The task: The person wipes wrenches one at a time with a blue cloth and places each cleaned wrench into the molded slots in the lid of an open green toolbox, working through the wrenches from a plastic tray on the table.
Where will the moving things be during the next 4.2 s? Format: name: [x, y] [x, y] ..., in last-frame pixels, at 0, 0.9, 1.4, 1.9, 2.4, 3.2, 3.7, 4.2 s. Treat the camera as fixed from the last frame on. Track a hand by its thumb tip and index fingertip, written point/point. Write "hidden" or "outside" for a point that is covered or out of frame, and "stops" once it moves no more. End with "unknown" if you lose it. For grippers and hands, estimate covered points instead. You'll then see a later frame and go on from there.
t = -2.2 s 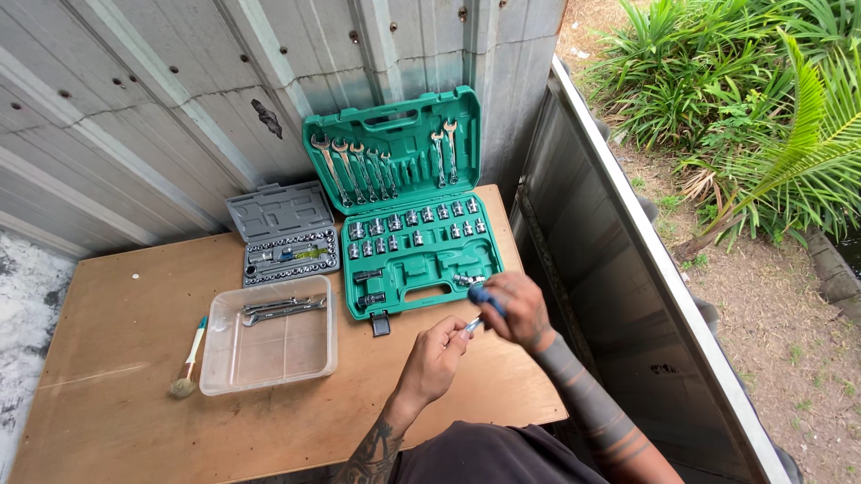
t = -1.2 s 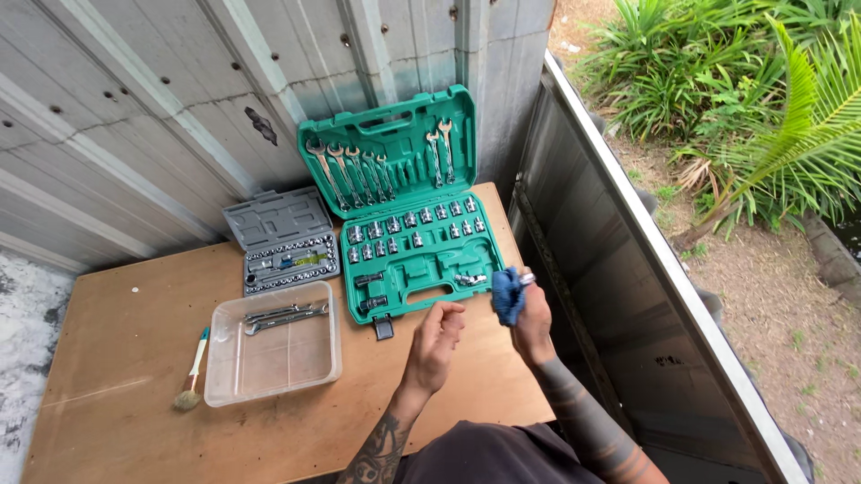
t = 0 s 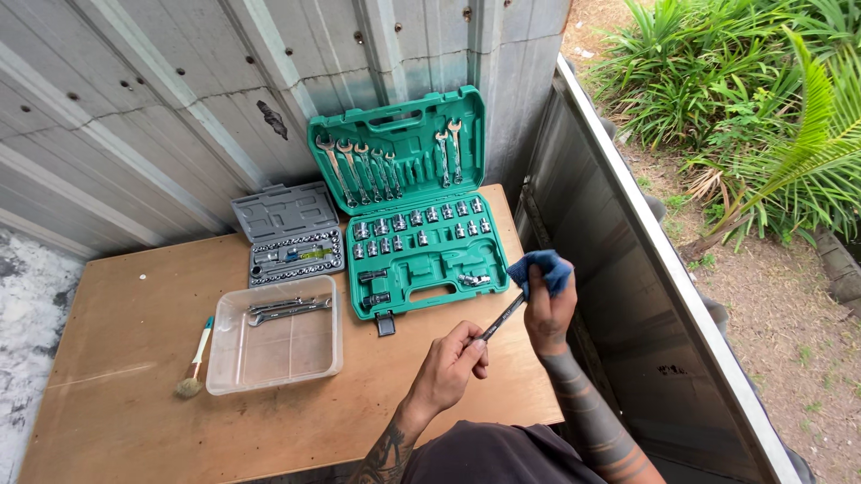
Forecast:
blue cloth: [541, 269] [468, 328] [430, 337] [405, 333] [347, 326] [313, 360] [332, 333] [367, 337]
silver combination wrench: [504, 316] [471, 332] [425, 351] [398, 335] [331, 346] [323, 355] [318, 355] [354, 348]
left hand: [478, 340]/[483, 346] [450, 344]/[459, 349] [409, 355]/[415, 364] [378, 360]/[384, 371] [311, 370]/[315, 380] [308, 373]/[311, 392] [305, 369]/[312, 387] [331, 374]/[342, 381]
right hand: [533, 267]/[529, 262] [468, 323]/[462, 313] [428, 337]/[431, 335] [418, 301]/[405, 337] [325, 339]/[340, 319] [319, 349]/[313, 340] [324, 334]/[325, 330] [382, 303]/[363, 337]

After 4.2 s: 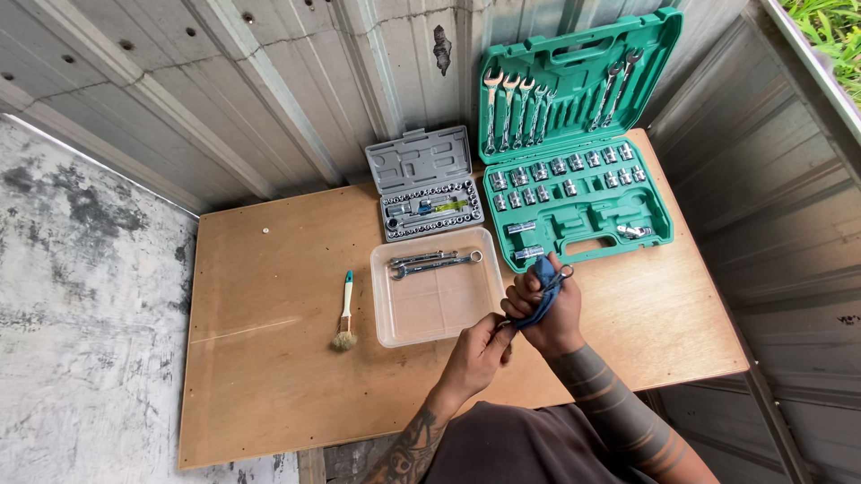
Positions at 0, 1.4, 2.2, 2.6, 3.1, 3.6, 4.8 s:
blue cloth: [542, 289] [494, 297] [529, 289] [583, 282] [541, 323] [571, 272] [597, 287]
silver combination wrench: [530, 301] [506, 294] [521, 300] [542, 313] [552, 311] [567, 304] [601, 292]
left hand: [513, 327]/[514, 334] [476, 314]/[490, 327] [503, 321]/[506, 314] [526, 327]/[522, 334] [530, 331]/[529, 346] [554, 327]/[556, 341] [603, 294]/[602, 308]
right hand: [556, 254]/[541, 289] [486, 302]/[477, 287] [547, 261]/[524, 288] [609, 252]/[575, 277] [549, 310]/[536, 290] [573, 275]/[560, 265] [593, 275]/[597, 279]

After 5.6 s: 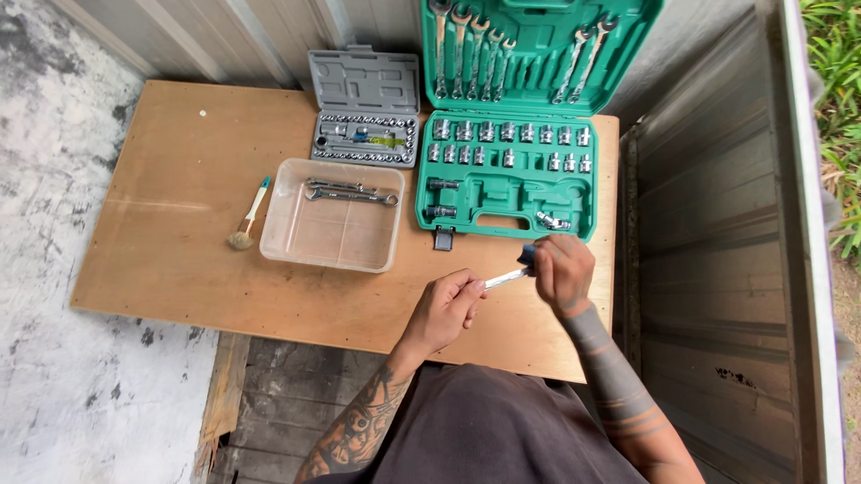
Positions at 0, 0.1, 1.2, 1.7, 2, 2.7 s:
blue cloth: [529, 255] [509, 268] [473, 274] [459, 312] stops
silver combination wrench: [507, 278] [500, 282] [417, 299] [432, 258] [474, 239] [542, 154]
left hand: [481, 281]/[483, 299] [482, 281]/[486, 299] [390, 306]/[390, 305] [397, 272]/[404, 281] [439, 254]/[448, 271] [489, 167]/[485, 156]
right hand: [535, 246]/[527, 255] [513, 264]/[513, 273] [491, 242]/[477, 262] [451, 280]/[452, 263] [462, 251]/[460, 240] [529, 167]/[530, 163]

